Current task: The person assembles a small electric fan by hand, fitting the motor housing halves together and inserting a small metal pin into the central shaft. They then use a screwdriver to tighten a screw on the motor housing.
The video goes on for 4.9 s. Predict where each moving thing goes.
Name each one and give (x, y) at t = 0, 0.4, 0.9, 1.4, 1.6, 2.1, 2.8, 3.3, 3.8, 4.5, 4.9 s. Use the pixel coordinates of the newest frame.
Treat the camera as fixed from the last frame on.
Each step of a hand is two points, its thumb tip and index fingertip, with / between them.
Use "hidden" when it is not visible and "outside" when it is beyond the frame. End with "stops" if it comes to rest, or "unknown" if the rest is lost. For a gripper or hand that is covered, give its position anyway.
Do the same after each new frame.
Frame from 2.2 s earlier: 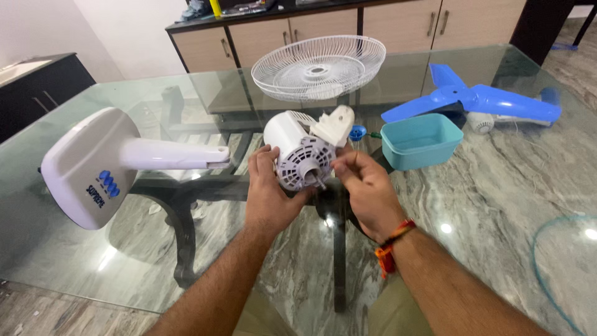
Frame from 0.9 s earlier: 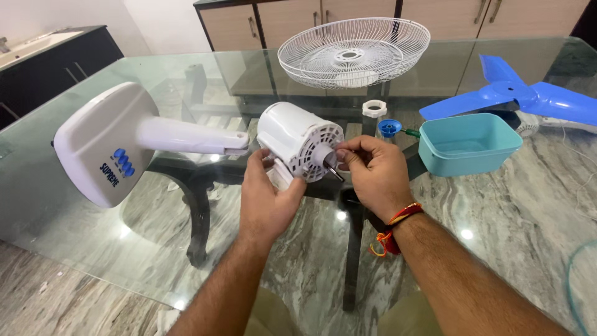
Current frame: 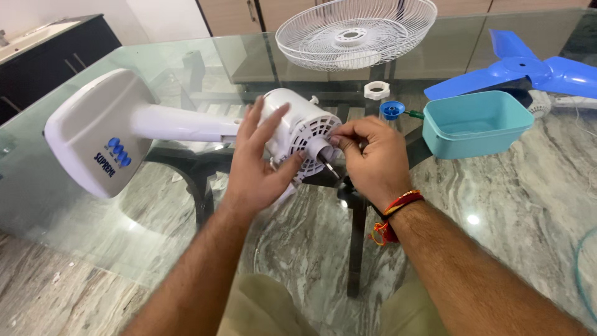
white fan motor housing: (298, 133) (297, 139) (293, 133) (298, 135) (299, 134) (301, 133) (303, 130) (306, 132) (306, 132) (299, 127) (286, 118)
left hand: (306, 156)/(284, 101) (298, 150)/(302, 106) (281, 138)/(276, 98) (289, 143)/(284, 100) (291, 142)/(283, 99) unknown
right hand: (337, 141)/(333, 137) (335, 144)/(327, 136) (322, 143)/(320, 137) (323, 135)/(323, 125) (325, 133)/(323, 123) (322, 131)/(324, 124) (330, 128)/(334, 127) (332, 129)/(354, 113) (330, 126)/(355, 110) (324, 137)/(329, 124) (299, 170)/(320, 97)

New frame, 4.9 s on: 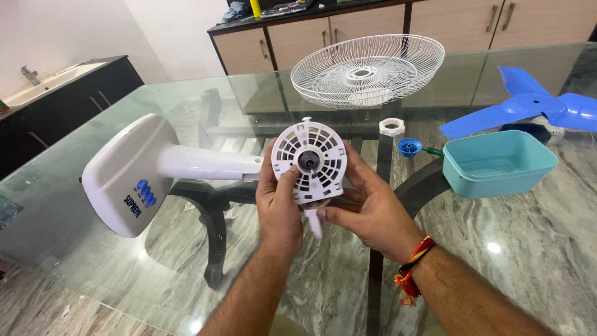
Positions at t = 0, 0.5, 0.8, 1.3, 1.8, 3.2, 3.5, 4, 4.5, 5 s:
white fan motor housing: (309, 162) (324, 156) (323, 153) (321, 153) (316, 155) (314, 158) (313, 160) (312, 164) (314, 166) (326, 163)
left hand: (292, 169)/(279, 141) (303, 161)/(292, 137) (305, 164)/(294, 140) (314, 173)/(286, 135) (309, 173)/(283, 138) (286, 158)/(287, 143) (286, 160)/(287, 145) (282, 161)/(284, 147) (281, 163)/(283, 151) (297, 184)/(289, 159)
right hand: (323, 214)/(341, 142) (329, 190)/(357, 140) (330, 167)/(348, 181) (322, 165)/(328, 174) (317, 163)/(324, 177) (280, 181)/(284, 209) (274, 185)/(281, 209) (262, 190)/(268, 216) (257, 192)/(265, 213) (292, 211)/(302, 229)

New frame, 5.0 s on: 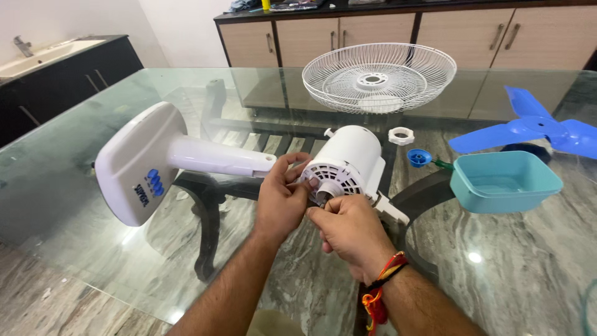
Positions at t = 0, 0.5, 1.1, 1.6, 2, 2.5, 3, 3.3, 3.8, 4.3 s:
white fan motor housing: (345, 165) (352, 166) (363, 163) (360, 162) (362, 162) (363, 165) (366, 163) (363, 166) stops
teal plastic tub: (505, 181) (505, 181) (505, 181) (505, 181) (571, 175) (560, 188) stops
green-handled screwdriver: (443, 164) (443, 164) (443, 164) (443, 164) (443, 164) (441, 175) (438, 188) (397, 219) (383, 219) (374, 222)
left hand: (313, 183)/(307, 158) (324, 189)/(322, 156) (346, 187)/(349, 149) (348, 191)/(374, 188) (348, 191)/(374, 188) (345, 190)/(361, 179) (344, 198)/(365, 181) (341, 196)/(371, 174) (339, 198)/(371, 169) (344, 202)/(369, 166)
right hand: (308, 211)/(319, 229) (325, 214)/(337, 233) (365, 212)/(373, 226) (410, 178)/(418, 187) (483, 182)/(484, 166) (440, 171)/(439, 163) (425, 183)/(428, 180) (387, 217)/(393, 211) (371, 224)/(376, 216) (366, 225)/(370, 216)

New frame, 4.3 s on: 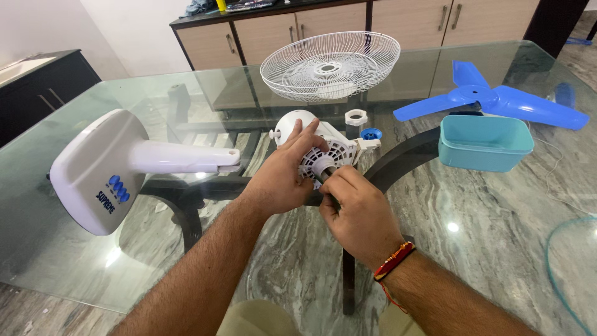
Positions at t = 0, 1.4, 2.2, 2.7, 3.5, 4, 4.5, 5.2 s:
green-handled screwdriver: (330, 196) (328, 203) (313, 200) (326, 207) (315, 202) (320, 211) (314, 204) (304, 192)
left hand: (304, 183)/(322, 145) (316, 186)/(332, 197) (306, 196)/(323, 197) (323, 194)/(330, 199) (309, 198)/(328, 196) (322, 196)/(321, 200) (311, 198)/(323, 196) (314, 195)/(305, 195)
right hand: (324, 200)/(325, 190) (339, 181)/(333, 196) (339, 182)/(338, 198) (337, 182)/(335, 200) (339, 184)/(339, 201) (333, 188)/(330, 207) (332, 186)/(327, 204) (323, 191)/(326, 213)

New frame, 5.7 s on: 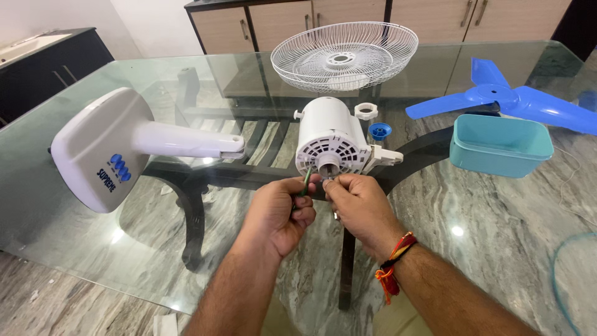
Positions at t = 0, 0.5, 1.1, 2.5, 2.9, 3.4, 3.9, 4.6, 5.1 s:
white fan motor housing: (331, 139) (335, 138) (335, 138) (339, 138) (340, 137) (340, 136) (354, 137) (345, 126) (345, 130)
green-handled screwdriver: (305, 187) (310, 183) (306, 192) (311, 178) (308, 193) (311, 184) (316, 165) (296, 173) (306, 159)
left hand: (302, 184)/(312, 179) (315, 188)/(315, 182) (308, 181)/(317, 184) (308, 176)/(303, 177) (310, 175)/(318, 176) (312, 173)/(316, 171) (310, 169)/(312, 166) (300, 158)/(310, 163) (303, 160)/(309, 166)
right hand: (327, 183)/(328, 203) (327, 183)/(328, 202) (328, 180)/(326, 198) (326, 181)/(328, 203) (326, 181)/(326, 202) (326, 183)/(328, 205) (316, 178)/(320, 200) (315, 165)/(311, 181) (316, 167)/(310, 183)

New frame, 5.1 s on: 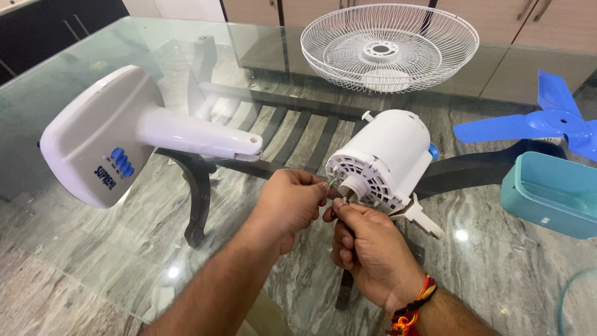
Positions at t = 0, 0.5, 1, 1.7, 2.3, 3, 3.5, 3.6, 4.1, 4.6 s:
left hand: (327, 186)/(333, 193) (327, 186)/(327, 182) (330, 184)/(332, 195) (329, 185)/(336, 200) (331, 182)/(328, 185) (337, 187)/(330, 201) (337, 189)/(329, 185) (341, 185)/(331, 190) (325, 185)/(333, 200) (323, 186)/(329, 199)

